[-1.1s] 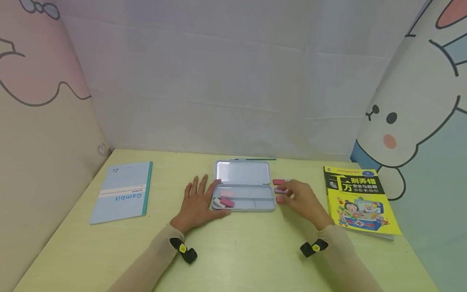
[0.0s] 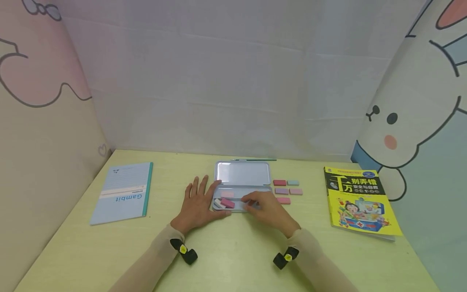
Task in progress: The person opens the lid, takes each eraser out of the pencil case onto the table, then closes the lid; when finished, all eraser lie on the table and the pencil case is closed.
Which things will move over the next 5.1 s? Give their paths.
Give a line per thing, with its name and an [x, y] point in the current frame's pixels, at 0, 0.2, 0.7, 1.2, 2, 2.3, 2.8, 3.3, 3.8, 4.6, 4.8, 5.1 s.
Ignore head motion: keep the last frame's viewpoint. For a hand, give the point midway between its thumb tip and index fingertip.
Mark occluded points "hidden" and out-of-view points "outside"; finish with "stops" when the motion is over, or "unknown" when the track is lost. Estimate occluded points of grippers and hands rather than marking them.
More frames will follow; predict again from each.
dark pink eraser: [228, 204] [228, 204] [227, 203] [226, 202] [229, 198] [235, 198] [244, 197] [259, 197] [282, 199] [297, 201] stops
right hand: [243, 205] [239, 205] [229, 206] [225, 203] [227, 199] [232, 196] [243, 201] [254, 198] [277, 199] [295, 198] [298, 197] [299, 196]

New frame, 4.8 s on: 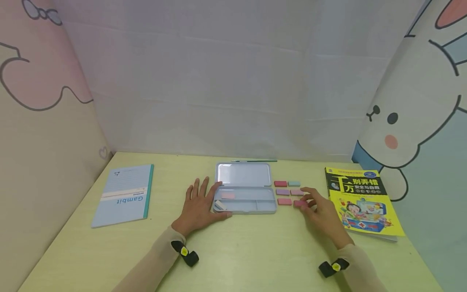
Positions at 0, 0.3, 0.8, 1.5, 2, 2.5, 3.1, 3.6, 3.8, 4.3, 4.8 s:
right hand: [299, 197] [300, 196] [300, 196] [293, 192] [281, 189] [270, 188] [250, 190] [239, 192] [236, 193] [231, 196] [229, 197]

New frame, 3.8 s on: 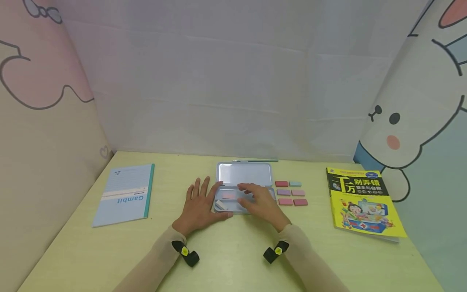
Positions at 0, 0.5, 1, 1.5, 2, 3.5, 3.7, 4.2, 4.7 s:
pale pink eraser: [229, 195] [229, 195] [229, 195] [229, 195] [229, 196] [245, 194] [254, 195] [276, 201] [287, 208]
right hand: [237, 193] [232, 196] [230, 197] [227, 198] [227, 195] [247, 190] [255, 191] [278, 197] [289, 203]

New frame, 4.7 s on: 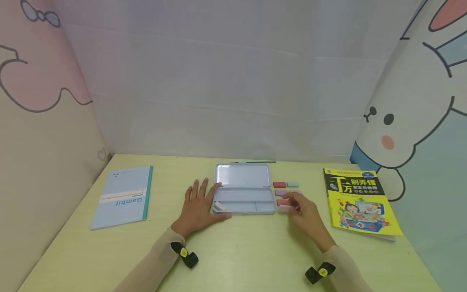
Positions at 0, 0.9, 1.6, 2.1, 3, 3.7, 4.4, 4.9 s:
right hand: [287, 203] [285, 202] [257, 199] [241, 198] [219, 204] stops

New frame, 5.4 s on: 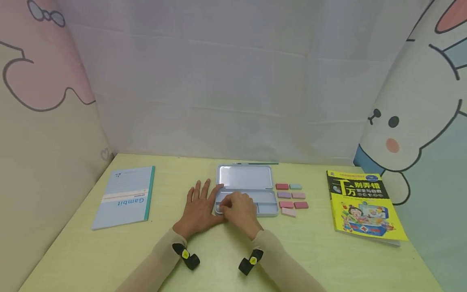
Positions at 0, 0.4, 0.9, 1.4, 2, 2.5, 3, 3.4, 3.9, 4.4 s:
white eraser: [229, 204] [236, 202] [253, 202] [271, 205] [298, 211] [304, 213] [303, 213] [302, 212] hidden hidden
right hand: [219, 208] [232, 200] [253, 203] [271, 204] [299, 209] [303, 212] [301, 210] [301, 195] [286, 179] [272, 169]

